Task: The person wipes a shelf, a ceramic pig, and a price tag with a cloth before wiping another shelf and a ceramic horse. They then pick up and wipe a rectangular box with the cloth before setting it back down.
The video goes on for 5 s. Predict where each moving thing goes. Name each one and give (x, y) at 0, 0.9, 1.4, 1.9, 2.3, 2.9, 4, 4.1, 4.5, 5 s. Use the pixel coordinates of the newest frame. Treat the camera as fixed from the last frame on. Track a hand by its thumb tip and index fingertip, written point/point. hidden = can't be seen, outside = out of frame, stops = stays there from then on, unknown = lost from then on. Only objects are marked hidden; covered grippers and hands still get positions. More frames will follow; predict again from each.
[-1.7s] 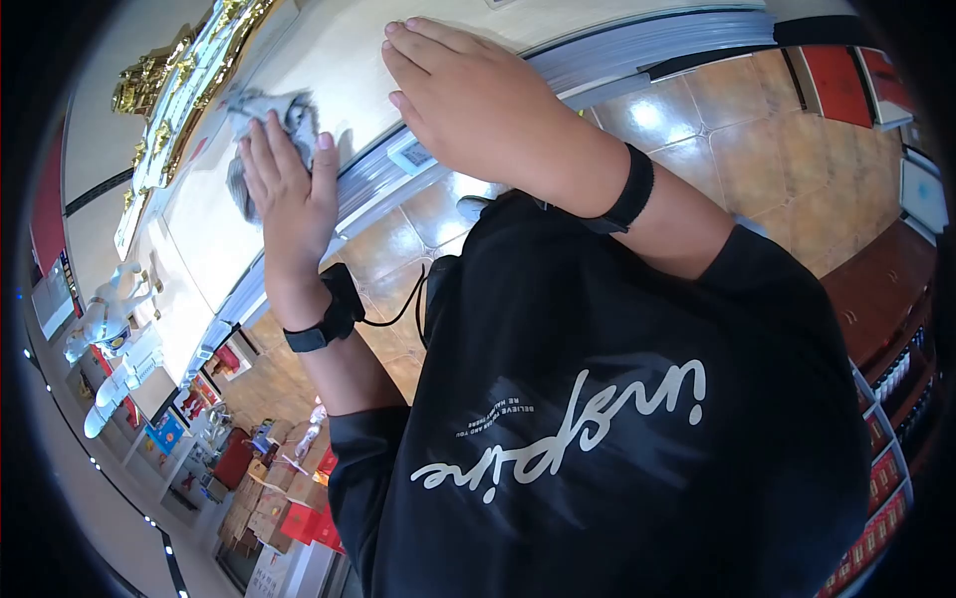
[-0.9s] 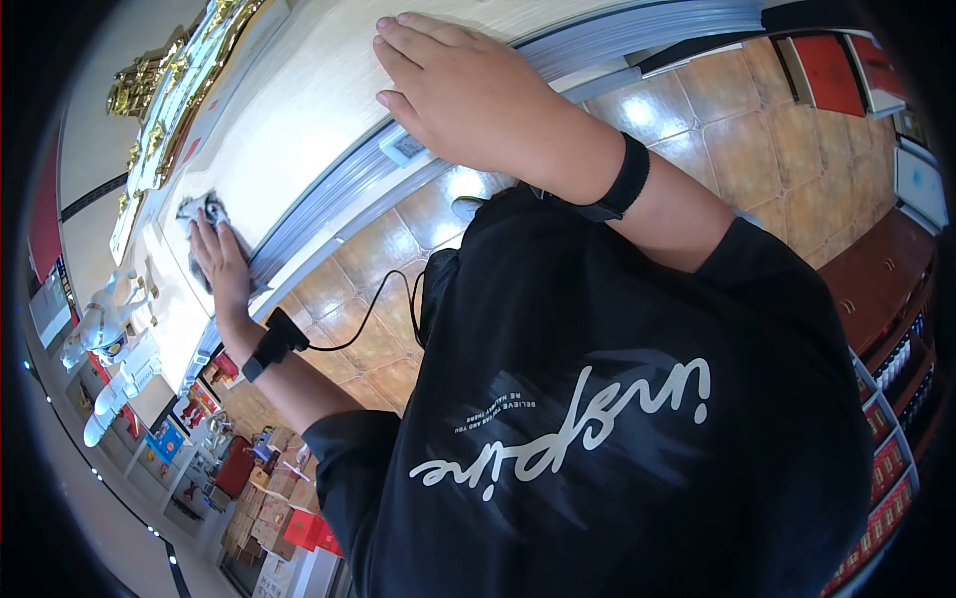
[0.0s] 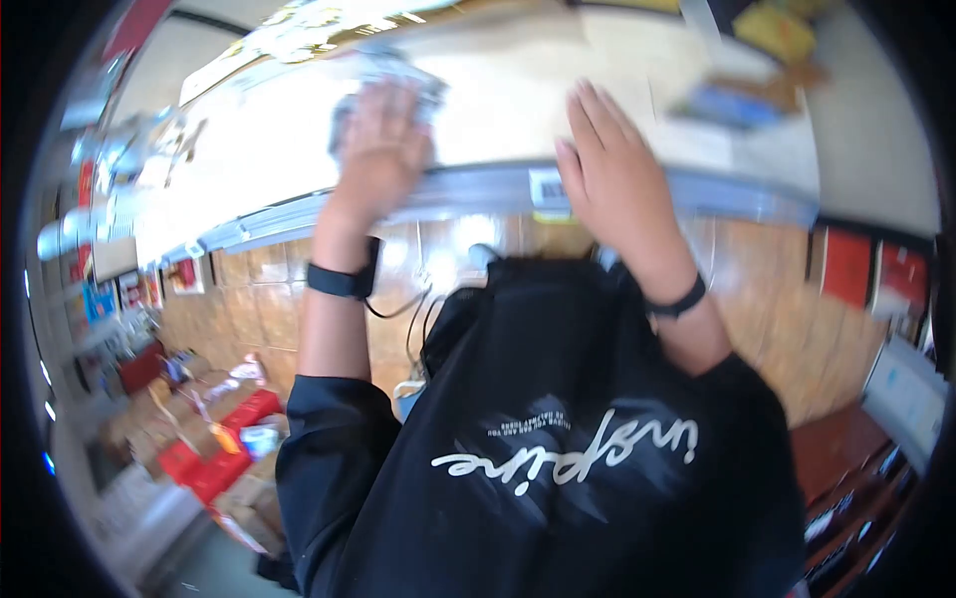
grey cloth: (385, 102) (274, 146) (270, 149) (272, 146) (270, 152) (270, 151) (250, 171) (250, 171) (236, 181) (228, 185)
left hand: (421, 131)/(407, 84) (290, 159)/(268, 136) (280, 169)/(257, 142) (293, 164)/(270, 135) (298, 162)/(275, 132) (300, 161)/(275, 131) (203, 219)/(197, 192) stops
right hand: (566, 145)/(576, 102) (512, 153)/(560, 108) (435, 152)/(497, 87) (449, 151)/(497, 89) (485, 180)/(516, 113) (488, 182)/(521, 117) (266, 195)/(296, 142) (236, 199)/(254, 145) (233, 217)/(232, 166) (225, 211)/(222, 183)

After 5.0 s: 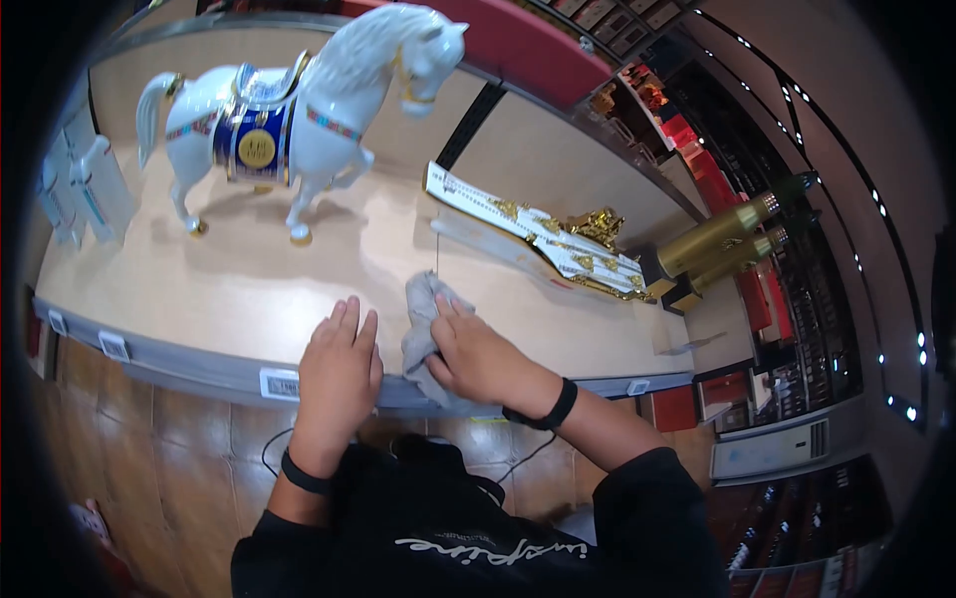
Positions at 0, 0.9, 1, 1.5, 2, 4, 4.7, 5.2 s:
grey cloth: (432, 332) (387, 264) (385, 255) (375, 238) hidden hidden hidden (483, 357)
right hand: (431, 362)/(440, 327) (350, 271)/(372, 224) (342, 262)/(363, 214) (333, 223)/(351, 188) unknown

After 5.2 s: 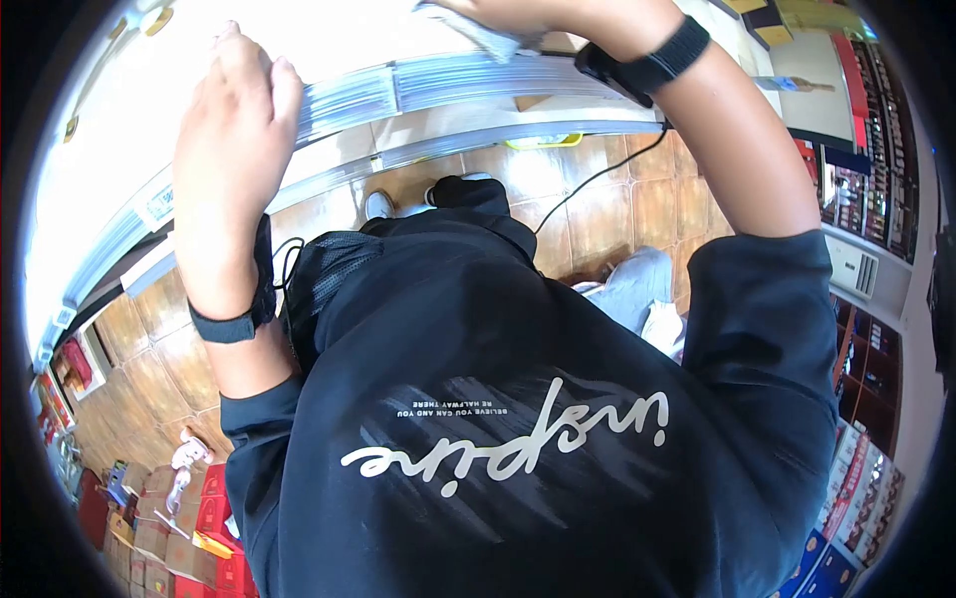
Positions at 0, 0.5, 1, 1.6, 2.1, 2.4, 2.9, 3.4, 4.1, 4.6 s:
grey cloth: (481, 30) (529, 22) (581, 47) (590, 52) (533, 44) (515, 36) (544, 62) (579, 74) (622, 5) (728, 58)
left hand: (282, 61)/(257, 61) (278, 66)/(241, 28) (280, 66)/(255, 64) (276, 94)/(244, 65) (269, 110)/(261, 103) (279, 101)/(270, 99) (281, 64)/(254, 38) (285, 61)/(260, 62) (287, 73)/(245, 45) (653, 94)/(655, 65)
right hand: outside outside (566, 8)/outside (579, 25)/(593, 16) (528, 28)/(535, 10) (507, 20)/outside (537, 27)/(525, 5) (577, 25)/(569, 7) (605, 47)/(608, 35) (712, 78)/(714, 69)

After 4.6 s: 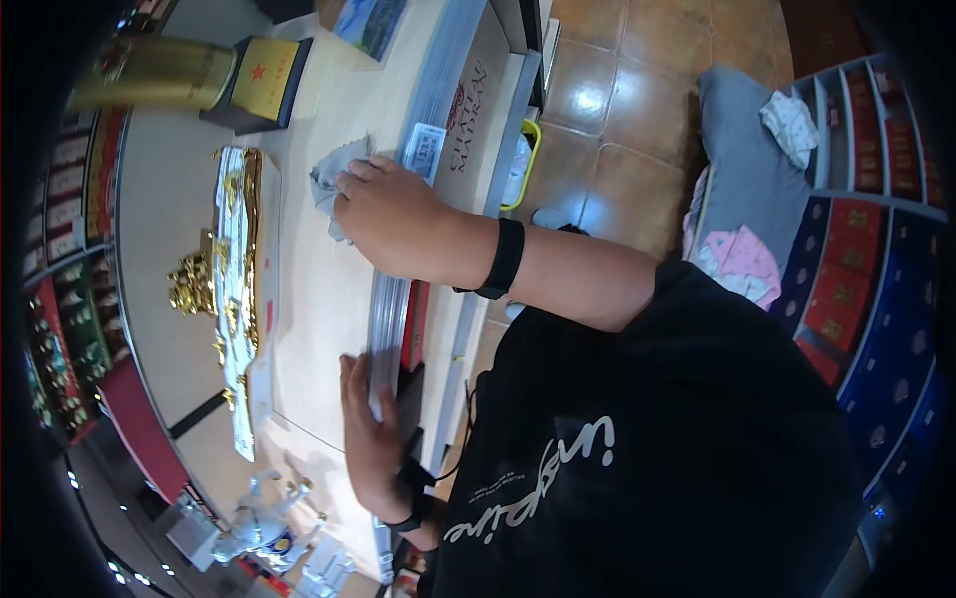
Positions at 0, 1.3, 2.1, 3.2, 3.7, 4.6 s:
grey cloth: (338, 182) (522, 74) (473, 296) (435, 321) (437, 318) (437, 335)
left hand: (382, 388)/(361, 358) (410, 294)/(349, 218) (508, 380)/(453, 351) (481, 366)/(469, 366) (469, 359)/(458, 360) (473, 360)/(460, 358)
right hand: (368, 231)/(359, 210) (510, 89)/(508, 81) (458, 288)/(462, 275) (453, 317)/(435, 323) (452, 318)/(434, 315) (448, 332)/(435, 333)

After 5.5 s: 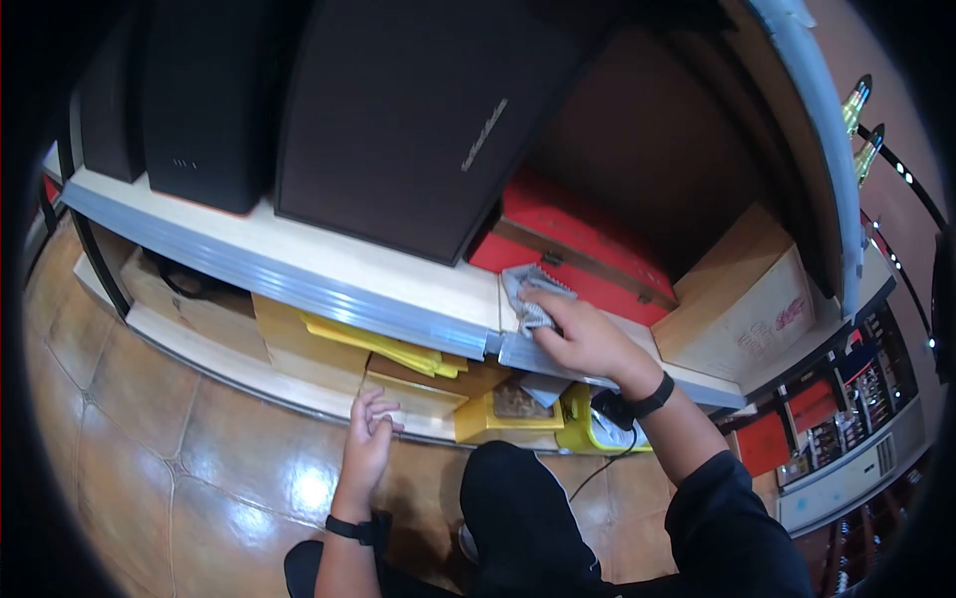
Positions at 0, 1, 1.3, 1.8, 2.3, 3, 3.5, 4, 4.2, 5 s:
grey cloth: (532, 295) (593, 124) (608, 125) (656, 159) (618, 236) (765, 317) (779, 493) (484, 525) (473, 520) (439, 501)
dark brown rectangular box with grey wood-grain sides: (411, 127) (407, 95) (401, 93) (391, 79) (344, 88) (307, 77) (248, 227) (308, 480) (334, 479) (358, 475)
left hand: (387, 418)/(380, 390) (331, 401)/(328, 375) (310, 316)/(306, 265) (344, 42)/(249, 3) (309, 119)/(256, 41) unknown
right hand: (542, 328)/(524, 293) (606, 47)/(622, 6) (620, 50)/(629, 9) (647, 106)/(673, 21) (574, 192)/(658, 49) (689, 259)/(804, 32) (676, 496)/(778, 54) (453, 536)/(446, 399) (442, 519)/(436, 409) (422, 497)/(422, 425)

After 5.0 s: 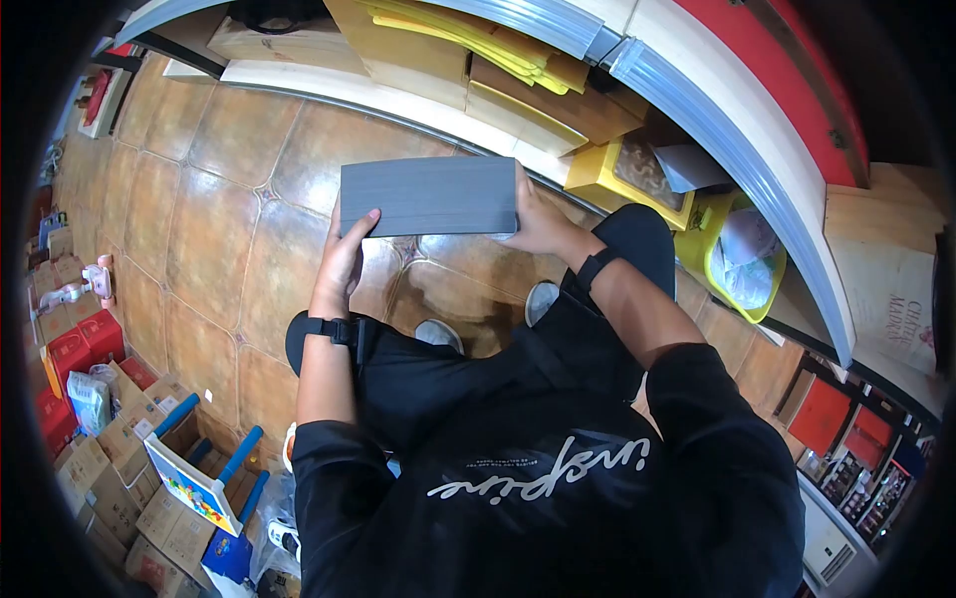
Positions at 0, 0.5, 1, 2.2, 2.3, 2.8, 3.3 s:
grey cloth: (495, 248) (495, 235) (493, 237) (460, 208) (458, 205) stops
left hand: (375, 212)/(358, 186) (379, 214)/(356, 188) (379, 214)/(357, 188) (411, 187)/(411, 159) (412, 186)/(413, 158) stops
right hand: (486, 238)/(516, 154) (482, 232)/(509, 155) (487, 234)/(510, 162) (462, 249)/(424, 203) (461, 246)/(426, 201) (457, 253)/(429, 203) (453, 245)/(432, 192)

